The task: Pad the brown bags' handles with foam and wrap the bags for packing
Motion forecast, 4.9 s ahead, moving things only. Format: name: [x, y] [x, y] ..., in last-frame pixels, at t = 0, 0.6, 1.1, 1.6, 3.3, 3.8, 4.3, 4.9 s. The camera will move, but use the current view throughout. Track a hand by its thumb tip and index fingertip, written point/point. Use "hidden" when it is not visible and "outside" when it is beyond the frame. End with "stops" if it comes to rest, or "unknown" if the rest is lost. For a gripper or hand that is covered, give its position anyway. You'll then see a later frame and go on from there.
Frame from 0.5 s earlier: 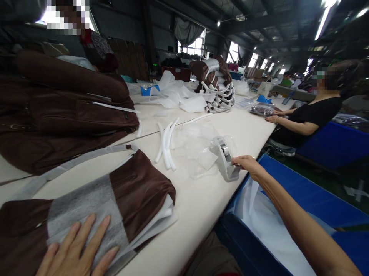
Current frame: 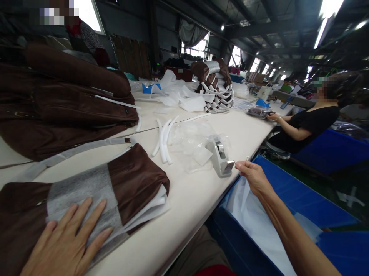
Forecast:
piece of clear tape: [235, 164] [211, 208] [85, 206] [83, 203] hidden hidden hidden hidden
piece of clear tape: hidden hidden hidden hidden hidden [232, 164] [219, 193] [58, 219]
right hand: [235, 164]/[236, 167] [210, 212]/[221, 221] [107, 200]/[103, 204] [104, 203]/[103, 203] [226, 156]/[228, 163] [233, 164]/[236, 167] [218, 191]/[224, 198] [80, 213]/[84, 217]

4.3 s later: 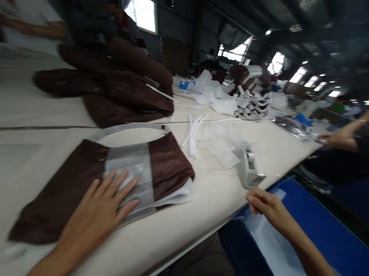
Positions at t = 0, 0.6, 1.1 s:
piece of clear tape: [246, 200] [114, 175] [115, 174]
right hand: [247, 198]/[250, 207] [128, 176]/[130, 180] [126, 178]/[130, 176]

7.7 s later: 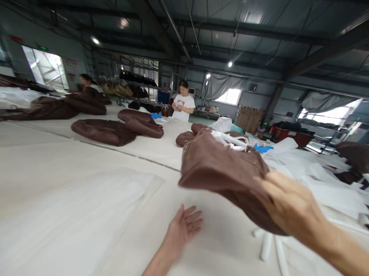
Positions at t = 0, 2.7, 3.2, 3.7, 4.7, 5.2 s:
brown shoulder bag: [228, 175] [195, 262] [200, 268] outside outside outside
right hand: [259, 189]/[254, 190] outside/[248, 249] [273, 273]/[261, 253] outside [234, 208]/[233, 204] [244, 240]/[238, 235]

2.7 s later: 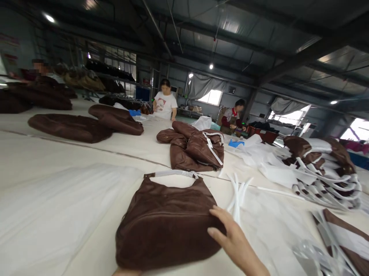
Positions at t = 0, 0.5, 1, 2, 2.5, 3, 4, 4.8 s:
brown shoulder bag: [168, 222] [172, 226] [174, 254] [174, 241] [178, 242] [157, 269] [162, 262] [194, 249]
right hand: [211, 229]/[209, 210] [223, 220]/[220, 214] [248, 265]/[242, 243] [204, 188]/[204, 186] [209, 207]/[206, 207] [203, 250]/[200, 255] [219, 204]/[218, 202] [292, 247]/[298, 242]

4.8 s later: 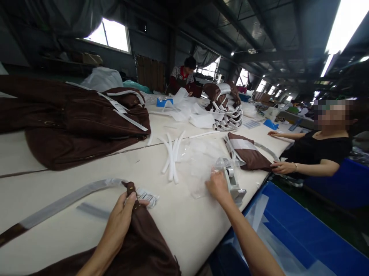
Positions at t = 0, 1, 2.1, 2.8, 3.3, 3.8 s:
brown shoulder bag: [121, 249] outside outside outside outside outside
small white foam sheet: [202, 186] [148, 195] [140, 191] [136, 195] [129, 190] [123, 199]
left hand: [137, 192]/[138, 193] [126, 199]/[134, 190] [124, 188]/[129, 196] [131, 193]/[125, 198] [132, 188]/[126, 192] [117, 189]/[122, 192]
right hand: [211, 174]/[214, 167] [146, 192]/[142, 190] [135, 193]/[139, 191] [140, 190]/[146, 192] [138, 188]/[141, 193] [128, 195]/[136, 203]

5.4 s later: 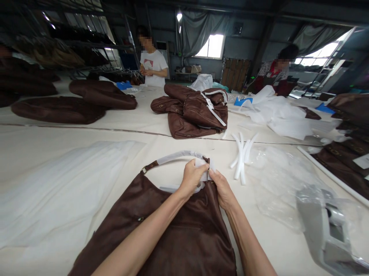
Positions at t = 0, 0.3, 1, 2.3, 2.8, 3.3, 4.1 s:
brown shoulder bag: [164, 230] [163, 228] [160, 229] [149, 246] [152, 240] [157, 235] [189, 209]
small white foam sheet: [204, 169] [200, 171] [205, 174] [202, 177] [201, 176] [203, 178] [239, 193]
right hand: [210, 170]/[204, 169] [206, 172]/[203, 171] [201, 174]/[199, 173] [202, 181]/[199, 184] [208, 185]/[208, 183] [210, 169]/[211, 175] [246, 193]/[239, 194]

